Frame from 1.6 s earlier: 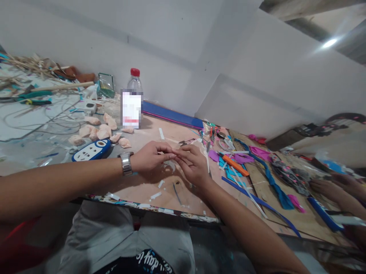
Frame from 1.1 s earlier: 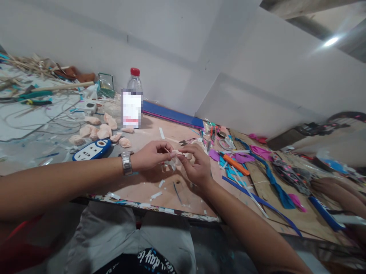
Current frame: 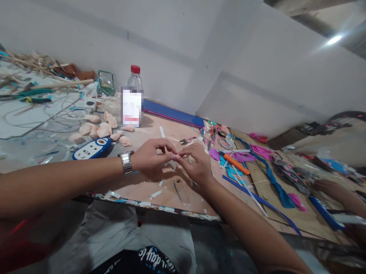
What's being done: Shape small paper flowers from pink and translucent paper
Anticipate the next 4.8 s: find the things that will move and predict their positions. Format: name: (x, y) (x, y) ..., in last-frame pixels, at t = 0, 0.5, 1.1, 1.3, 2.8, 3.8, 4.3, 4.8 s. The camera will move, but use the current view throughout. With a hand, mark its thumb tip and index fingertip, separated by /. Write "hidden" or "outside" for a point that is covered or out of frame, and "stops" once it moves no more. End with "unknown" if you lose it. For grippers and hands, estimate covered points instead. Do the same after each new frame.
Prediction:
right hand: (173, 157)/(178, 157) (172, 159)/(178, 158) (171, 160)/(175, 157) (172, 158)/(175, 155) (180, 152)/(181, 149) (173, 157)/(178, 158) (172, 164)/(178, 160) (173, 159)/(177, 157)

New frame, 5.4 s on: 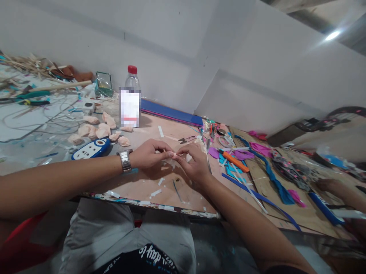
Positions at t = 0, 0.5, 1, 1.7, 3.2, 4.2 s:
right hand: (172, 156)/(177, 156) (173, 154)/(177, 155) (174, 154)/(177, 156) (172, 155)/(175, 151) (180, 152)/(181, 149) (172, 157)/(175, 155)

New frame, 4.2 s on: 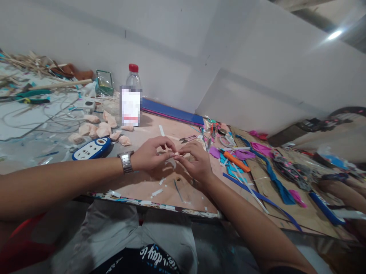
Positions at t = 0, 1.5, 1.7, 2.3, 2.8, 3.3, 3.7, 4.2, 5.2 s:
left hand: (177, 154)/(175, 152) (179, 159)/(178, 159) (179, 160)/(178, 161) (177, 153)/(176, 155) (178, 155)/(179, 158) (178, 157)/(177, 158) (178, 154)/(174, 155) (179, 160)/(176, 161) (178, 156)/(176, 157)
right hand: (173, 156)/(177, 155) (172, 162)/(177, 151) (172, 163)/(177, 151) (175, 157)/(180, 154) (175, 157)/(181, 154) (174, 159)/(177, 153) (175, 158)/(177, 155) (172, 164)/(178, 158) (175, 157)/(178, 156)

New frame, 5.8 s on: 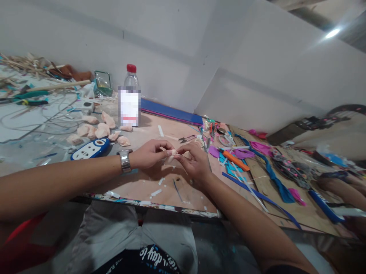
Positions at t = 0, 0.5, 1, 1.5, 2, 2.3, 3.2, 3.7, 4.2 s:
left hand: (176, 152)/(175, 155) (177, 153)/(176, 156) (174, 151)/(174, 154) (175, 151)/(175, 154) (173, 151)/(175, 155) (175, 153)/(175, 156) (174, 152)/(178, 155) (173, 153)/(181, 142) (173, 147)/(170, 148)
right hand: (175, 155)/(177, 154) (175, 155)/(177, 156) (177, 153)/(177, 154) (175, 153)/(176, 152) (174, 153)/(176, 153) (174, 153)/(176, 153) (174, 153)/(176, 154) (173, 154)/(171, 148) (182, 149)/(180, 145)

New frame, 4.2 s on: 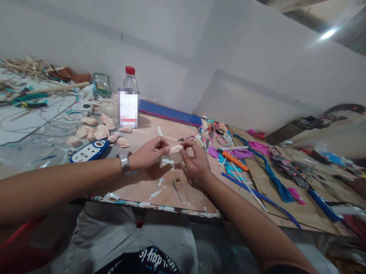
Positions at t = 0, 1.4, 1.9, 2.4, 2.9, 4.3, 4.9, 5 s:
left hand: (172, 148)/(169, 149) (171, 156)/(166, 156) (165, 156)/(169, 152) (167, 160)/(169, 159) (167, 156)/(169, 156) (170, 150)/(166, 152) stops

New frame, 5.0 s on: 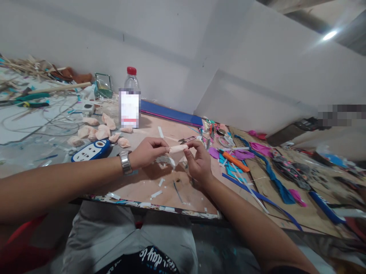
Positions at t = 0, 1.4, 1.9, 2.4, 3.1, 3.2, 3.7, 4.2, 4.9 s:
left hand: (171, 150)/(167, 154) (167, 157)/(166, 159) (168, 155)/(166, 158) (168, 156)/(166, 157) (169, 153)/(167, 158) (170, 152)/(167, 157) (172, 155)/(168, 160) (168, 151)/(165, 155) (172, 147)/(164, 156)
right hand: (186, 149)/(185, 146) (180, 153)/(180, 151) (181, 152)/(181, 150) (182, 151)/(181, 149) (185, 150)/(184, 148) (186, 150)/(185, 147) (185, 152)/(184, 148) (185, 156)/(181, 154) (180, 162)/(178, 157)

